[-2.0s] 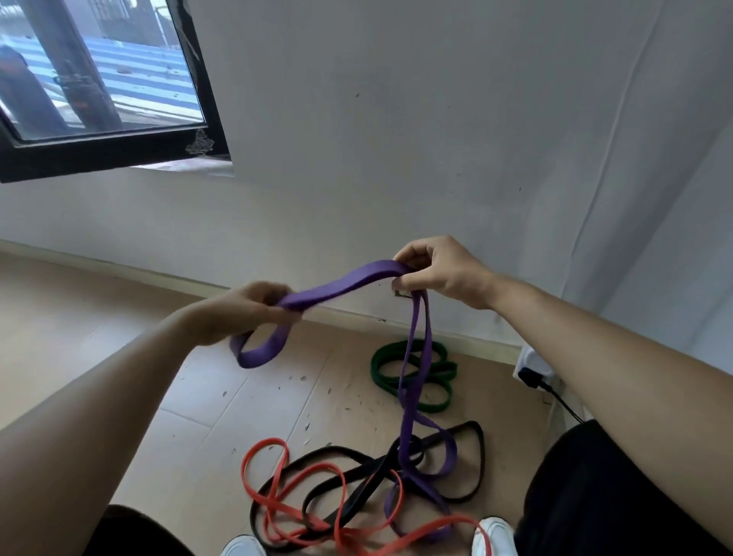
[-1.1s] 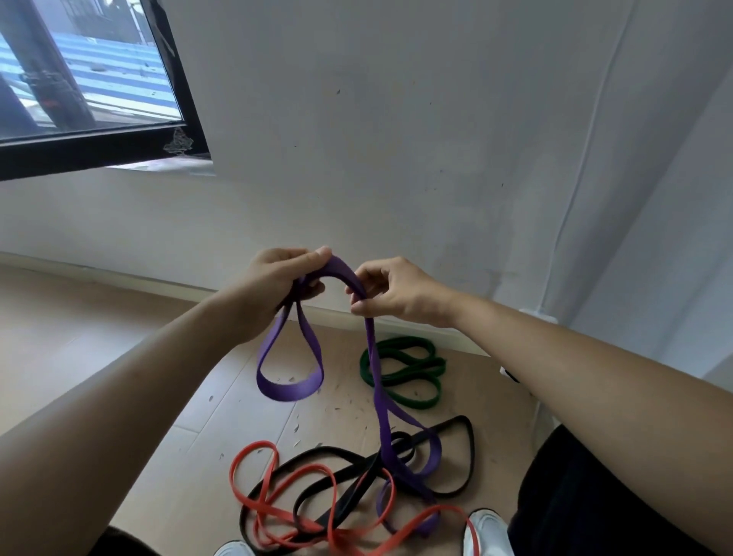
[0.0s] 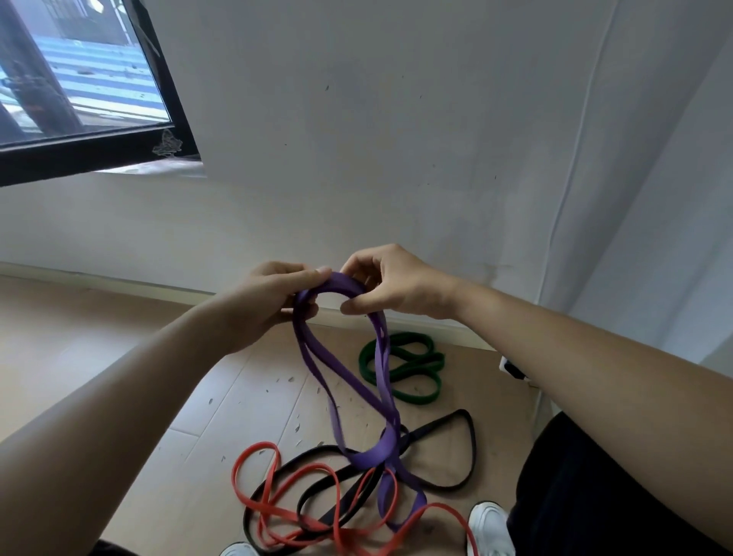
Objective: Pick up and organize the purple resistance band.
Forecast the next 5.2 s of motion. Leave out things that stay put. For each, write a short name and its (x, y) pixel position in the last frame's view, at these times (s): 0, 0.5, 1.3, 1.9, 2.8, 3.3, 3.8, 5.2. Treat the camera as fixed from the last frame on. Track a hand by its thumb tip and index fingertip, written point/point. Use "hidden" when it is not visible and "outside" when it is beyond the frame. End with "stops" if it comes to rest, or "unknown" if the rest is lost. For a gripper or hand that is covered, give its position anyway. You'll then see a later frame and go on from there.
purple resistance band: (344, 284) (333, 271) (380, 311) (364, 307) (337, 317) (320, 312) (278, 313) (330, 287)
left hand: (338, 272)/(328, 296) (266, 229)/(269, 249) (351, 267)/(339, 252) (297, 226)/(297, 221) (301, 218)/(298, 210) (284, 206)/(284, 199) (248, 169)/(243, 169) (238, 380)/(241, 368)
right hand: (344, 309)/(342, 289) (362, 317)/(363, 302) (333, 254)/(334, 235) (353, 275)/(347, 260) (317, 283)/(305, 272) (297, 298)/(292, 281) (244, 366)/(242, 332) (347, 311)/(338, 282)

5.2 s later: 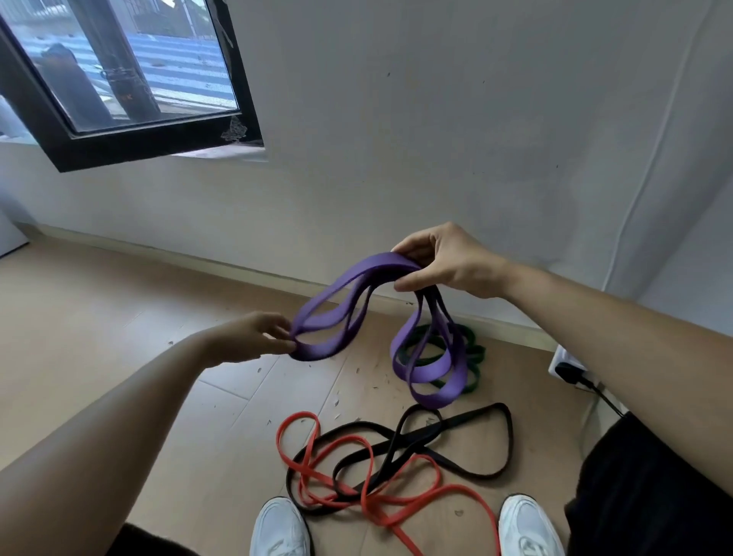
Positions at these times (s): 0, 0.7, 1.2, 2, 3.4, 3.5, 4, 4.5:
purple resistance band: (384, 267) (394, 315) (388, 338) (367, 331) (373, 329) (373, 329) (366, 333) (367, 351)
left hand: (295, 347)/(297, 337) (392, 328)/(384, 321) (365, 321)/(365, 319) (359, 314)/(351, 311) (369, 384)/(361, 371) (367, 387)/(359, 373) (366, 396)/(359, 379) (392, 471)/(384, 450)
right hand: (401, 290)/(393, 262) (403, 346)/(397, 320) (390, 379)/(393, 367) (366, 350)/(368, 350) (392, 361)/(389, 339) (387, 361)/(387, 341) (386, 380)/(385, 359) (421, 452)/(416, 428)

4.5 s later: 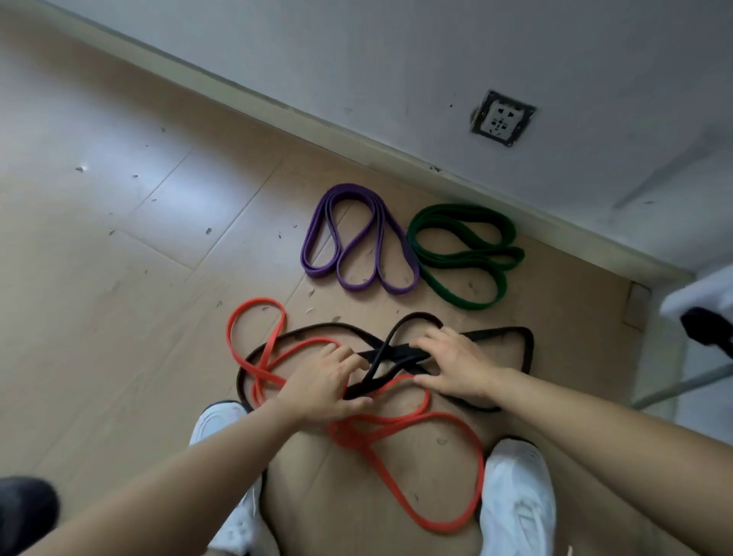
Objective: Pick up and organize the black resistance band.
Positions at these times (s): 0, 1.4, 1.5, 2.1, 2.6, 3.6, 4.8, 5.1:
black resistance band: (389, 354) (380, 376) (380, 376) (436, 332) (445, 308) (459, 323) (386, 521) (424, 376)
red resistance band: (353, 430) (344, 448) (344, 450) (350, 481) hidden hidden hidden hidden
left hand: (373, 403)/(366, 368) (316, 427)/(307, 394) (312, 406)/(300, 376) (293, 453)/(293, 447) (359, 375)/(359, 351) (313, 349)/(295, 411) (564, 88)/(587, 91) unknown
right hand: (414, 378)/(411, 343) (397, 380)/(398, 359) (396, 378)/(401, 362) (469, 338)/(469, 338) (465, 336)/(460, 330) (601, 349)/(584, 353) (499, 250)/(455, 175) (485, 145)/(443, 41)

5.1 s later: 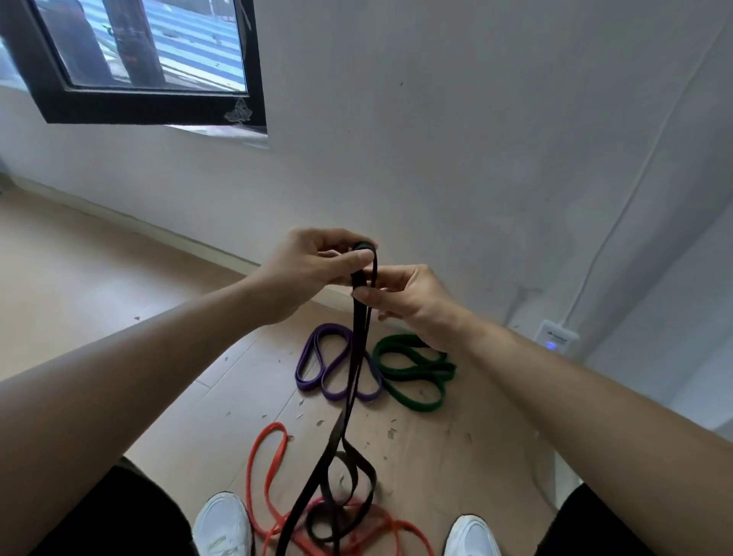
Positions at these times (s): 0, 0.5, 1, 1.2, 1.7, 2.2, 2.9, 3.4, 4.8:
black resistance band: (356, 361) (369, 335) (424, 333) (423, 342) (405, 348) (410, 290) (433, 308) (401, 279) (373, 261)
left hand: (365, 256)/(373, 248) (319, 178)/(329, 180) (286, 260)/(301, 261) (300, 308)/(320, 297) (388, 272)/(385, 289) (318, 232)/(311, 255) (410, 271)/(394, 283) (346, 223)/(320, 236) (215, 222)/(221, 239)
right hand: (358, 292)/(350, 276) (359, 298)/(356, 290) (390, 284)/(387, 284) (397, 276)/(388, 272) (389, 298)/(385, 277) (417, 327)/(420, 331) (397, 277)/(403, 284) (411, 322)/(412, 319) (456, 277)/(441, 297)

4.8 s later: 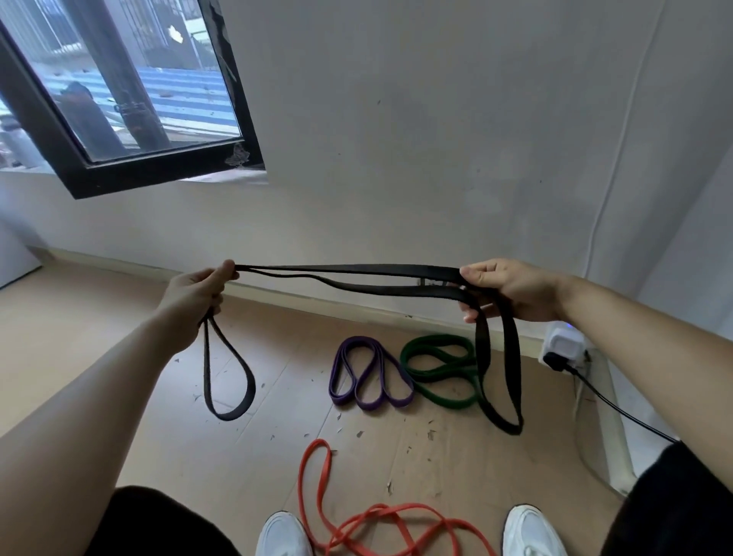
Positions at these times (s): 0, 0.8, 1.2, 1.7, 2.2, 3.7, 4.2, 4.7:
black resistance band: (378, 272) (360, 284) (344, 280) (345, 285) (358, 257) (363, 268) (379, 270) (393, 272)
left hand: (231, 262)/(239, 276) (276, 205)/(300, 215) (251, 201)/(272, 210) (308, 209)/(321, 223) (322, 212)/(339, 226) (279, 223)/(292, 231) (314, 342)/(303, 337) (379, 297)/(378, 303)
right hand: (459, 274)/(448, 294) (419, 369)/(399, 366) (425, 355)/(417, 365) (351, 322)/(352, 287) (362, 269)/(353, 251) (388, 313)/(393, 317) (401, 281)/(399, 281) (389, 286)/(380, 281)

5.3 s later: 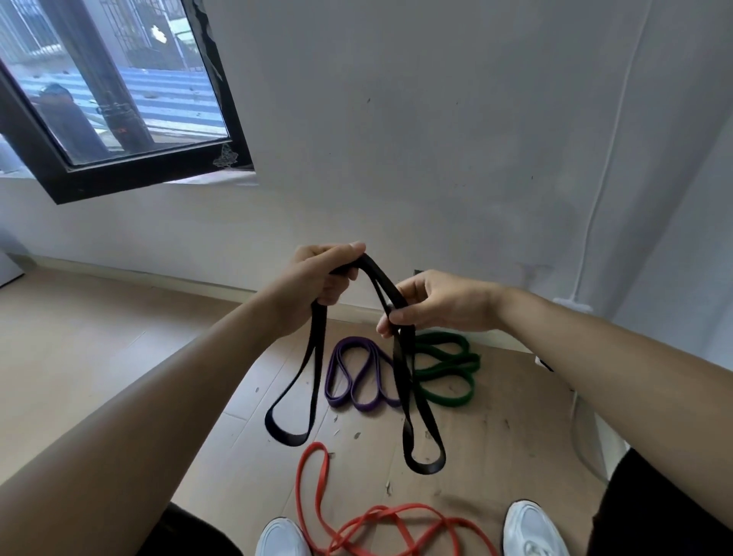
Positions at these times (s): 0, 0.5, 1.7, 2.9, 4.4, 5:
black resistance band: (378, 277) (350, 279) (371, 278) (457, 247) (453, 232) (466, 244)
left hand: (365, 248)/(352, 274) (281, 245)/(265, 261) (289, 257)/(290, 274) (402, 344)/(409, 351) (292, 306)/(298, 293) (333, 382)/(355, 377)
right hand: (390, 318)/(383, 323) (397, 295)/(373, 304) (399, 315)/(386, 309) (467, 201)/(476, 193) (513, 199)/(523, 197) (505, 168)/(509, 164)

